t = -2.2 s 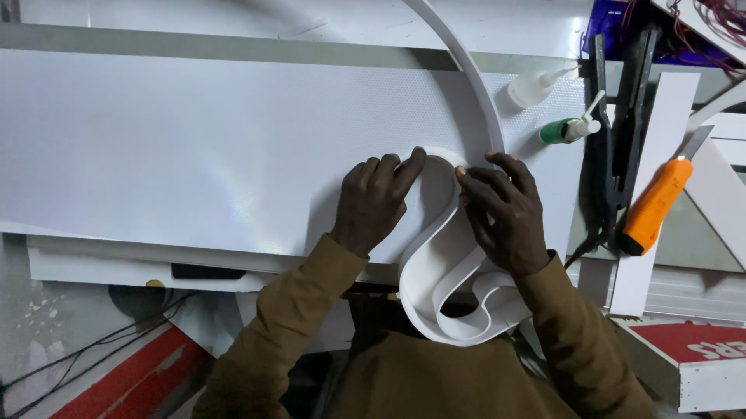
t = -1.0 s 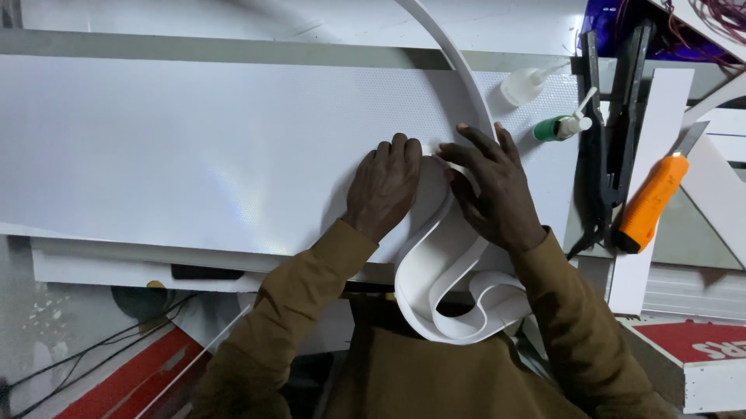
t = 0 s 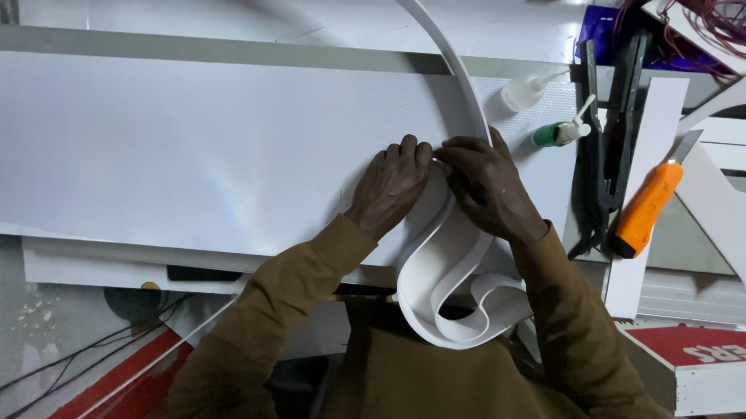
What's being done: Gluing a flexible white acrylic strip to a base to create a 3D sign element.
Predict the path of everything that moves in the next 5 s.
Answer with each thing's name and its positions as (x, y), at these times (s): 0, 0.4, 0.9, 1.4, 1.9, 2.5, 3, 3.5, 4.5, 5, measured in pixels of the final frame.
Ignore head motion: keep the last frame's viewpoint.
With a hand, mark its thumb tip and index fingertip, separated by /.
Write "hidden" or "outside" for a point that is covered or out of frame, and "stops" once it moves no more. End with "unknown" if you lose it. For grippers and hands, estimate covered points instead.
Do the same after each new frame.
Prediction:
white S-shaped acrylic letter with side strips: (441, 253) (441, 254) (445, 250) (423, 244) (418, 244) (427, 228) (428, 221) (431, 216) (432, 214) (434, 212)
translucent glue bottle: (522, 93) (522, 93) (522, 93) (522, 93) (522, 93) (522, 93) (531, 84) (605, 67) (504, 125) (494, 130)
left hand: (419, 157)/(418, 156) (420, 158)/(416, 156) (422, 160)/(416, 160) (429, 149)/(429, 144) (413, 145)/(417, 163) (417, 142)/(418, 161) (414, 139)/(414, 160) (422, 136)/(417, 158) (417, 148)/(414, 168) (420, 145)/(416, 167)
right hand: (441, 168)/(435, 157) (441, 169)/(435, 155) (506, 221)/(525, 172) (464, 248)/(496, 206) (596, 199)/(594, 190) (531, 116)/(535, 67) (538, 94)/(539, 63) (576, 82)/(626, 18) (478, 124)/(496, 108) (472, 127)/(484, 112)

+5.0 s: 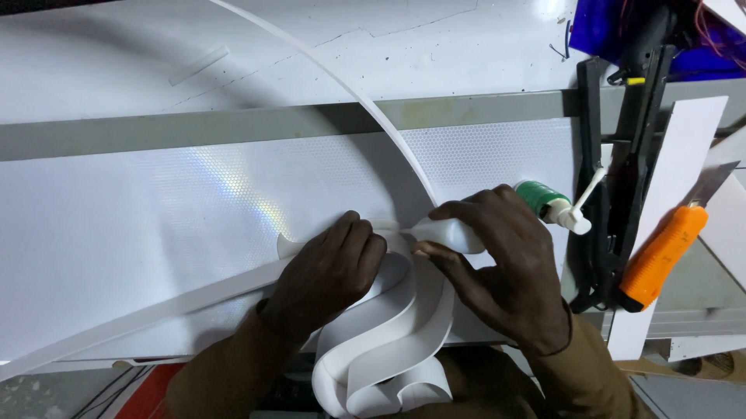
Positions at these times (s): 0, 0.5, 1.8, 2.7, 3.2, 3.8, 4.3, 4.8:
white S-shaped acrylic letter with side strips: (390, 326) (389, 329) (385, 330) (384, 327) (385, 326) (384, 326) (384, 339) (377, 334)
translucent glue bottle: (451, 235) (472, 266) (452, 164) stops
small green spray bottle: (548, 204) (548, 204) (548, 204) (543, 214) (485, 240) (540, 229) (556, 246) (556, 246)
left hand: (363, 232)/(363, 259) (360, 227)/(360, 258) (368, 227)/(365, 238) (371, 229)/(365, 238) (372, 233)/(369, 237) (371, 233)/(366, 240) (374, 235)/(375, 236) (367, 234)/(362, 230)
right hand: (418, 244)/(433, 216) (441, 278)/(459, 249) (448, 170)/(457, 141) (591, 218)/(545, 186) (498, 218)/(467, 252) (571, 228)/(531, 217) (428, 266)/(412, 256) (394, 243)/(398, 243)

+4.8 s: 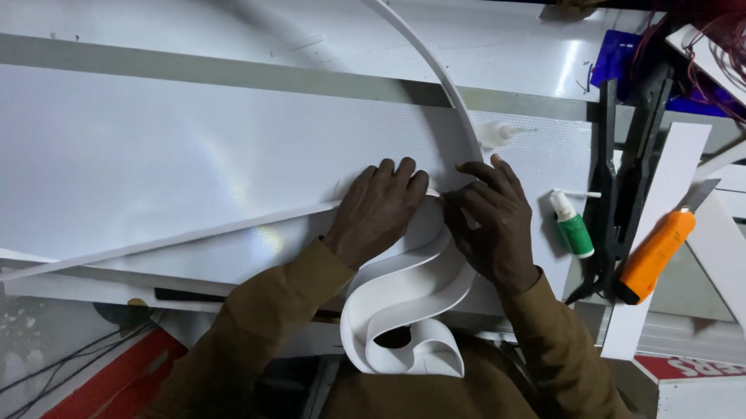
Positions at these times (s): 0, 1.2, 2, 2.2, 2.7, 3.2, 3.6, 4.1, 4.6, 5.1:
white S-shaped acrylic letter with side strips: (410, 279) (412, 280) (408, 282) (410, 281) (394, 280) (381, 295) (387, 295) (397, 288) (402, 280) (402, 282)
translucent glue bottle: (495, 135) (495, 135) (495, 135) (495, 135) (495, 135) (495, 135) (495, 135) (508, 127) (505, 198) (458, 192)
left hand: (415, 195)/(413, 190) (396, 201)/(394, 202) (399, 196)/(396, 199) (401, 195)/(398, 198) (413, 198)/(403, 195) (411, 220)/(399, 215) (406, 220)/(398, 222) (397, 223)/(396, 227) (392, 226)/(390, 226) (390, 223)/(393, 211)
right hand: (441, 199)/(444, 199) (441, 192)/(443, 196) (440, 195)/(443, 198) (441, 196)/(443, 201) (451, 218)/(450, 213) (437, 259)/(443, 238) (451, 254)/(448, 239) (491, 136)/(507, 106) (485, 202)/(498, 178) (431, 189)/(446, 173)

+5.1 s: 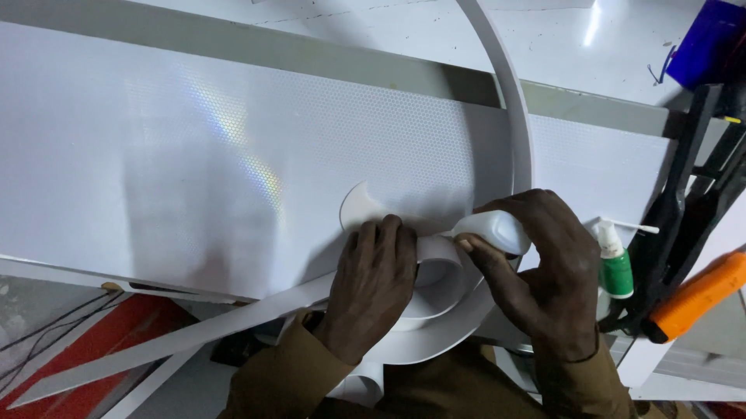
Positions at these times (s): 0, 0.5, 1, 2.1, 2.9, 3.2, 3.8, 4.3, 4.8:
white S-shaped acrylic letter with side strips: (410, 322) (410, 323) (410, 323) (404, 316) (403, 312) (401, 311) (400, 318) (397, 302) (395, 303)
translucent glue bottle: (492, 233) (466, 228) (518, 232) (560, 203) (557, 203) stops
small green spray bottle: (614, 265) (614, 265) (614, 265) (614, 265) (614, 265) (614, 265) (588, 259) (487, 277) (550, 289)
left hand: (399, 248)/(405, 232) (399, 246)/(404, 232) (399, 243)/(400, 256) (387, 258)/(390, 245) (383, 253)/(383, 247) (377, 256)/(384, 248) (360, 265)/(383, 265) (380, 252)/(381, 249) (379, 250)/(380, 249)
right hand: (461, 236)/(482, 215) (435, 237)/(460, 213) (484, 233)/(504, 220) (537, 209)/(569, 188) (531, 210)/(561, 189) (540, 220)/(586, 184) (571, 265)/(591, 239) (505, 292)/(466, 264) (576, 257)/(528, 274)

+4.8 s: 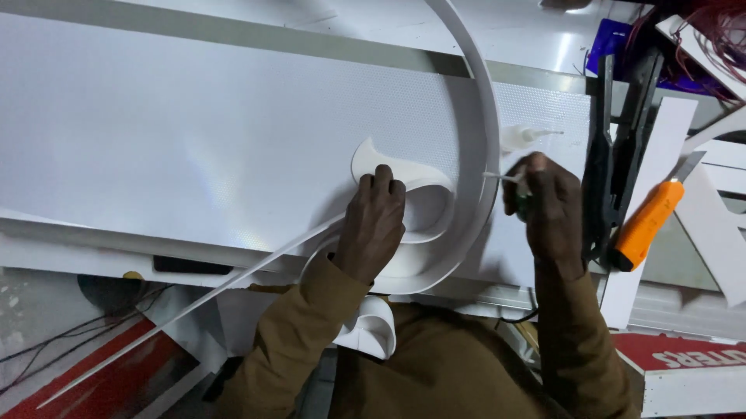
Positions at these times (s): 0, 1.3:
small green spray bottle: (525, 196) (554, 214)
left hand: (387, 206)/(389, 202) (397, 196)/(402, 185)
right hand: (536, 153)/(506, 186) (434, 175)/(426, 179)

